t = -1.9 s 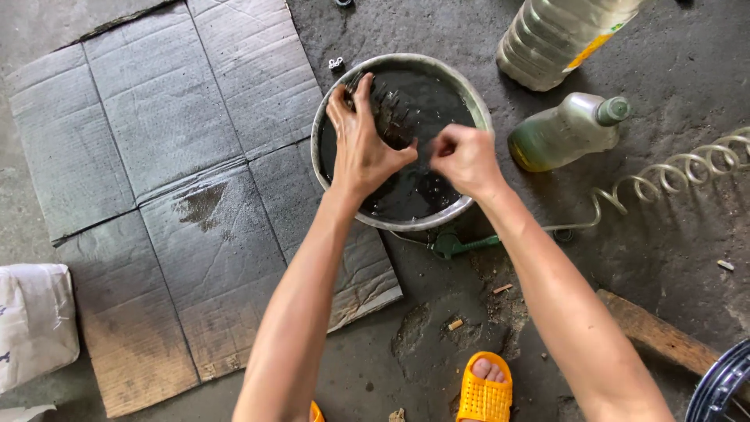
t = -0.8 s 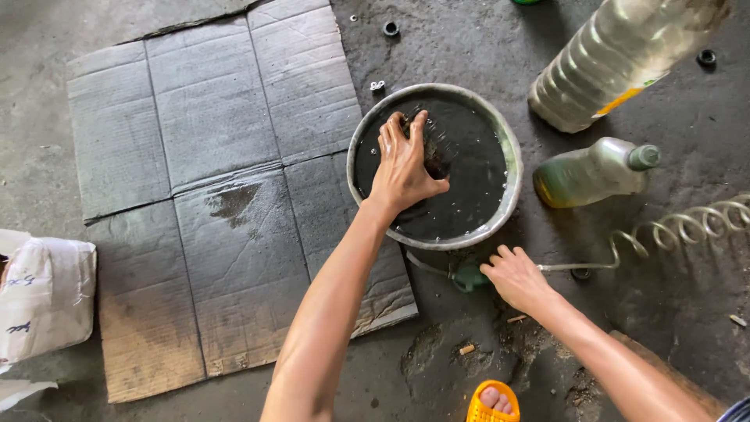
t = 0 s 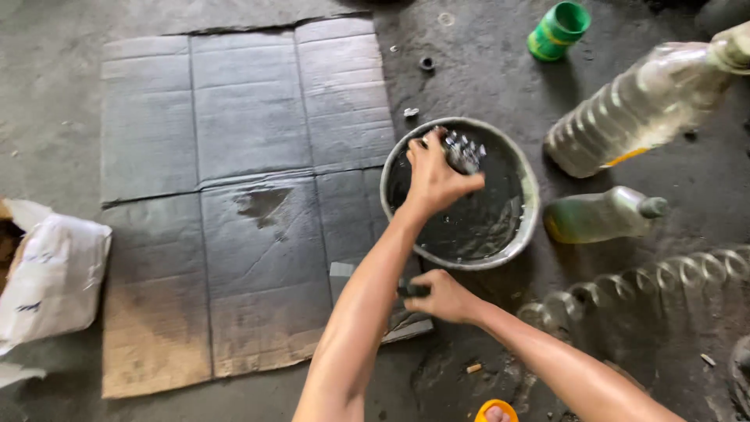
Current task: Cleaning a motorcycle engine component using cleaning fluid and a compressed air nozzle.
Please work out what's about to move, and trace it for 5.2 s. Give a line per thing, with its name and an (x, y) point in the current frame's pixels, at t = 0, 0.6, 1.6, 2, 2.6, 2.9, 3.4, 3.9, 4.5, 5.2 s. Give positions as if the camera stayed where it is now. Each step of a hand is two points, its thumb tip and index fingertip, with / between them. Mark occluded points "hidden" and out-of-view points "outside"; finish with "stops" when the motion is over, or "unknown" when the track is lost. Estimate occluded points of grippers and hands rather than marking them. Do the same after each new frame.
bunch of small dark metal engine parts: (461, 152) (297, 175) (318, 179) (331, 185) (320, 181) (309, 174) (303, 171) (313, 181) (299, 187) (303, 174)
green air blow gun with coiled hose: (412, 290) (363, 224) (355, 212) (357, 200) (367, 217) (382, 226) (368, 241) (345, 232) (360, 242) (376, 230)
left hand: (484, 176)/(442, 131) (316, 196)/(280, 154) (336, 205)/(305, 156) (345, 208)/(308, 155) (336, 206)/(299, 156) (332, 190)/(291, 155) (328, 173)/(288, 161) (324, 170)/(307, 177) (305, 162)/(300, 178) (329, 181)/(292, 162)
right hand: (408, 307)/(408, 299) (349, 234)/(370, 256) (348, 218)/(359, 252) (350, 199)/(356, 239) (359, 226)/(376, 263) (372, 239)/(397, 247) (363, 256)/(386, 258) (355, 244)/(373, 244) (366, 253)/(383, 258) (370, 242)/(395, 245)

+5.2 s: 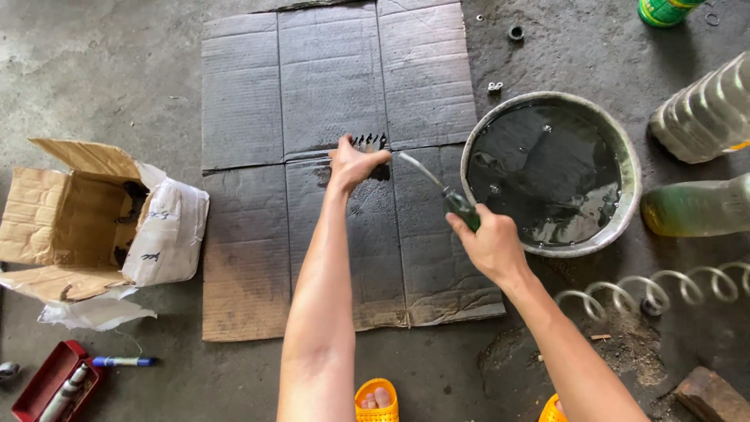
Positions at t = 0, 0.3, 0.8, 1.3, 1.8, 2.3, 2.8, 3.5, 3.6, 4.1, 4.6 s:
bunch of small dark metal engine parts: (370, 150) (369, 170) (373, 178) (371, 171) (372, 164) (367, 168) (364, 170) (374, 163) (367, 143) (390, 156) (382, 149)
green air blow gun with coiled hose: (459, 206) (447, 208) (439, 199) (444, 212) (447, 223) (441, 208) (428, 199) (432, 224) (449, 219) (428, 174) (464, 200)
left hand: (398, 157)/(358, 139) (390, 167)/(363, 154) (385, 169)/(375, 155) (369, 153)/(369, 159) (364, 147)/(370, 154) (365, 153)/(366, 158) (356, 157)/(363, 162) (375, 135)/(367, 144) (390, 154)/(352, 133) (399, 185)/(369, 126) (400, 170)/(361, 131)
right hand: (443, 220)/(467, 225) (439, 223)/(457, 228) (432, 211)/(450, 224) (433, 224)/(451, 233) (442, 235)/(459, 244) (434, 217)/(452, 231) (422, 209)/(441, 227) (420, 239)/(441, 248) (433, 233)/(445, 247) (414, 181)/(425, 216) (452, 215)/(465, 247)

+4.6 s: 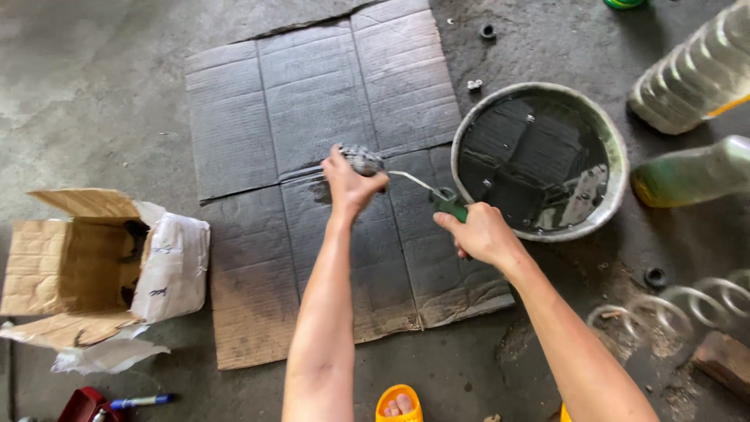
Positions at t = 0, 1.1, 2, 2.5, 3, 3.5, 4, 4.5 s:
bunch of small dark metal engine parts: (363, 162) (465, 146) (543, 180) (541, 177) (541, 172) (545, 173) stops
green air blow gun with coiled hose: (449, 204) (537, 281) stops
green-capped squeeze bottle of cleaning fluid: (694, 175) (739, 154) outside outside outside outside outside outside
left hand: (383, 180)/(341, 146) (494, 164)/(455, 136) (557, 205)/(524, 145) (560, 201)/(525, 144) (558, 195)/(522, 141) (564, 197)/(528, 142) (570, 190)/(518, 146) (566, 194)/(528, 142)
right hand: (439, 220)/(455, 250) (647, 172)/(682, 161) (731, 173)/(728, 150) outside outside outside/(745, 186) outside/(746, 182) outside/(738, 187)

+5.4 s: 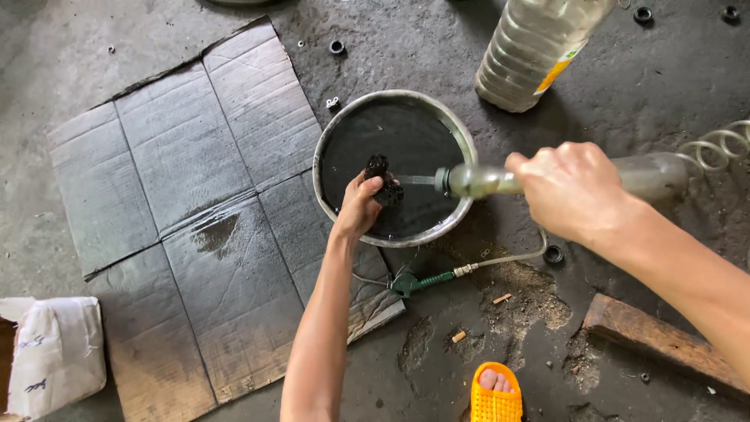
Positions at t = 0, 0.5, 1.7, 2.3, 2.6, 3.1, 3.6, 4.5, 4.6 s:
bunch of small dark metal engine parts: (382, 181) (383, 179) (393, 123) (389, 127) (380, 127) (387, 122) (262, 175) (262, 196) (268, 200)
green air blow gun with coiled hose: (405, 282) (405, 282) (405, 282) (397, 283) (403, 283) (409, 293) (377, 230) (304, 235) (305, 219)
green-capped squeeze bottle of cleaning fluid: (565, 178) (565, 194) (528, 134) (535, 130) stops
left hand: (377, 182)/(384, 172) (381, 165)/(370, 164) (415, 149)/(366, 85) (409, 154)/(371, 93) (400, 154)/(358, 95) (410, 145)/(366, 89) (285, 191)/(237, 162) (294, 215)/(250, 181) (293, 215)/(250, 181)
right hand: (544, 176)/(532, 169) (547, 199)/(538, 188) (517, 160)/(528, 147) (432, 287)/(427, 275) (437, 277)/(435, 275) (425, 309)/(431, 305) (379, 240)/(396, 262) (312, 246)/(334, 271) (309, 230)/(327, 259)

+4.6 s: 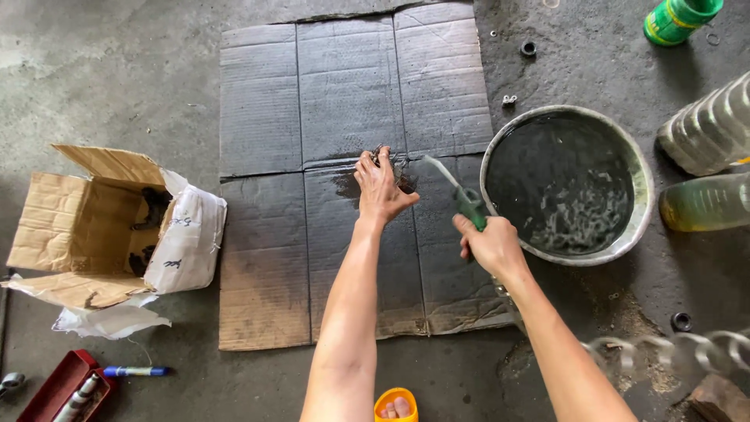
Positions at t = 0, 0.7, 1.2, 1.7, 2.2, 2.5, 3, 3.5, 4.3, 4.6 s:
bunch of small dark metal engine parts: (396, 172) (409, 171) (402, 169) (395, 165) (386, 175) (382, 177) (381, 174) (387, 179) (375, 182) (375, 190)
green air blow gun with coiled hose: (470, 206) (444, 186) (456, 203) (482, 216) (461, 232) (464, 225) (459, 228) (437, 213) (467, 221) (455, 221)
left hand: (414, 195)/(387, 148) (422, 197)/(386, 145) (420, 197)/(383, 146) (411, 188)/(371, 148) (400, 162)/(384, 167) (391, 151)/(384, 168) (385, 148)/(382, 160) (392, 147)/(385, 164) (389, 175)/(378, 172) (385, 184)/(382, 177)
right hand: (454, 217)/(461, 252) (437, 194)/(443, 224) (447, 214)/(459, 245) (468, 231)/(482, 259) (454, 244)/(468, 259) (453, 238)/(474, 250) (447, 242)/(471, 259) (434, 227)/(450, 232) (451, 238)/(471, 249) (437, 236)/(460, 248)

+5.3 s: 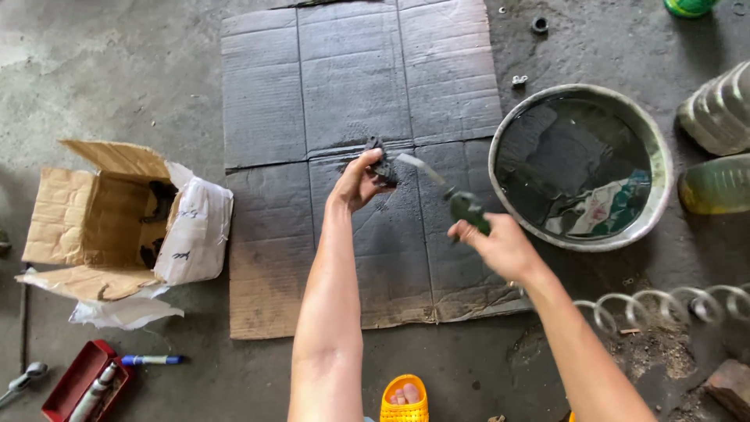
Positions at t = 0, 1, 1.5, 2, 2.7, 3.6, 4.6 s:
bunch of small dark metal engine parts: (381, 165) (372, 160) (376, 177) (379, 144) (361, 156) hidden hidden
green air blow gun with coiled hose: (466, 211) (449, 221) (443, 199) (451, 213) (456, 207) (535, 308) (584, 261)
left hand: (380, 154)/(386, 155) (361, 147)/(375, 149) (376, 167)/(380, 165) (400, 141)/(363, 132) (375, 183)/(338, 127) unknown
right hand: (448, 222)/(456, 242) (443, 232)/(464, 254) (436, 211)/(455, 232) (441, 231)/(458, 248) (449, 225)/(464, 248) (568, 313)/(554, 297) (586, 191)/(595, 173)

